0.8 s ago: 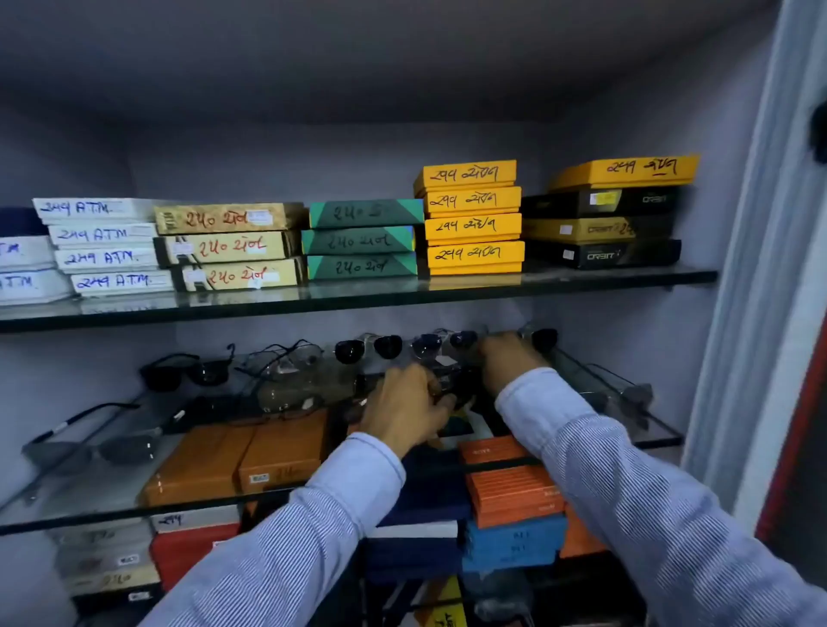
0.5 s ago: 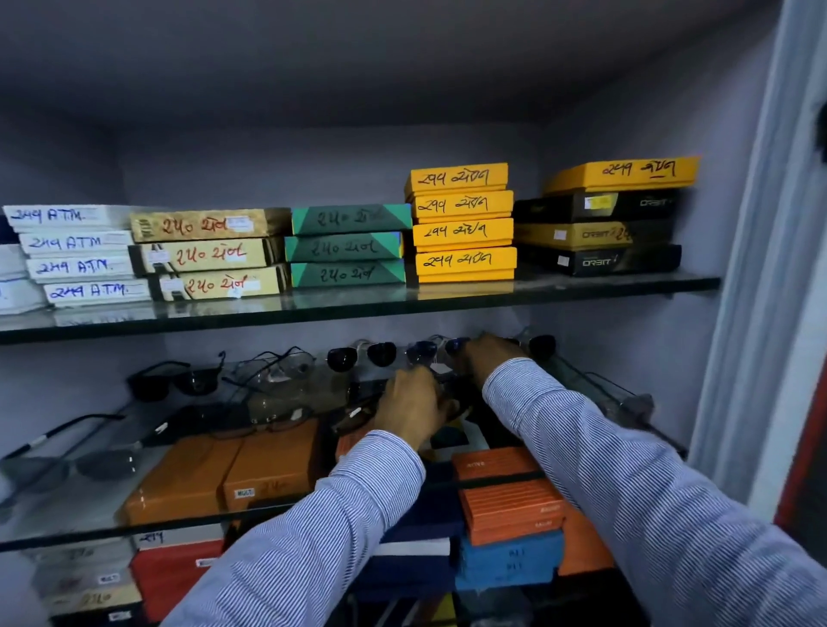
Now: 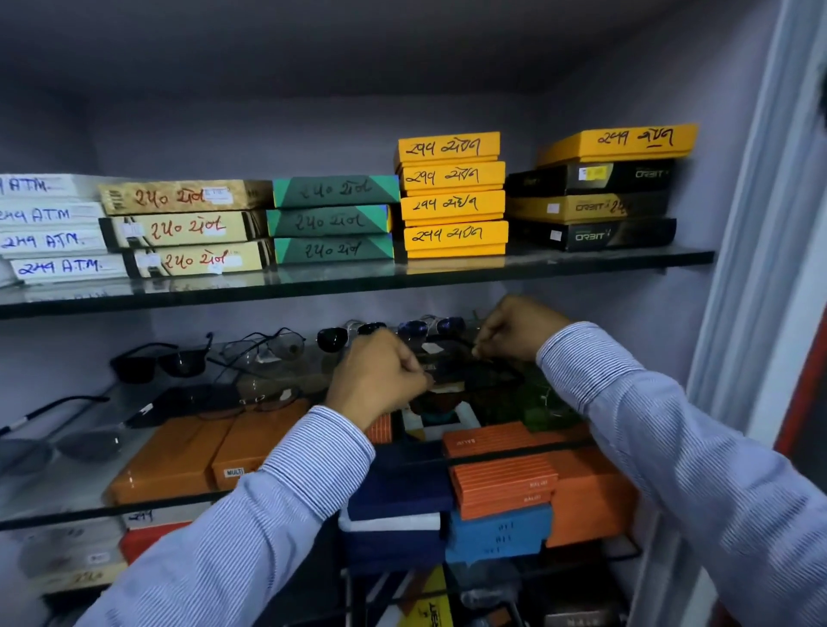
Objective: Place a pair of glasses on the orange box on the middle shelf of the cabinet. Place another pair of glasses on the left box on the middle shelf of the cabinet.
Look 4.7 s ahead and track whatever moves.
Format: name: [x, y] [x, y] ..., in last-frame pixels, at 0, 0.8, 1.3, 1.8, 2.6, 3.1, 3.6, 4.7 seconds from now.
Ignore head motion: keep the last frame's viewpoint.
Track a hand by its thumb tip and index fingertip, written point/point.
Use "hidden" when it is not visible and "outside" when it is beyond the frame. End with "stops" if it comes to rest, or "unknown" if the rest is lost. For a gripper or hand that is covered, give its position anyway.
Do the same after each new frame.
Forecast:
dark sunglasses: [459, 376] [471, 413] [455, 417] [455, 417] [455, 417] [455, 417] hidden hidden
black thick-framed glasses: hidden hidden [359, 390] [353, 394] [354, 431] stops
left hand: [426, 377]/[420, 378] [427, 388]/[420, 387] [316, 380]/[324, 371] [326, 386]/[329, 379] [278, 407]/[287, 408] [280, 404]/[277, 396] [194, 379]/[196, 371] [180, 369]/[175, 357]
right hand: [478, 355]/[478, 352] [492, 380]/[501, 364] [406, 355]/[406, 358] [365, 371]/[366, 357] [383, 388]/[400, 369] [386, 396]/[398, 373] [339, 360]/[347, 355] [253, 356]/[256, 353]

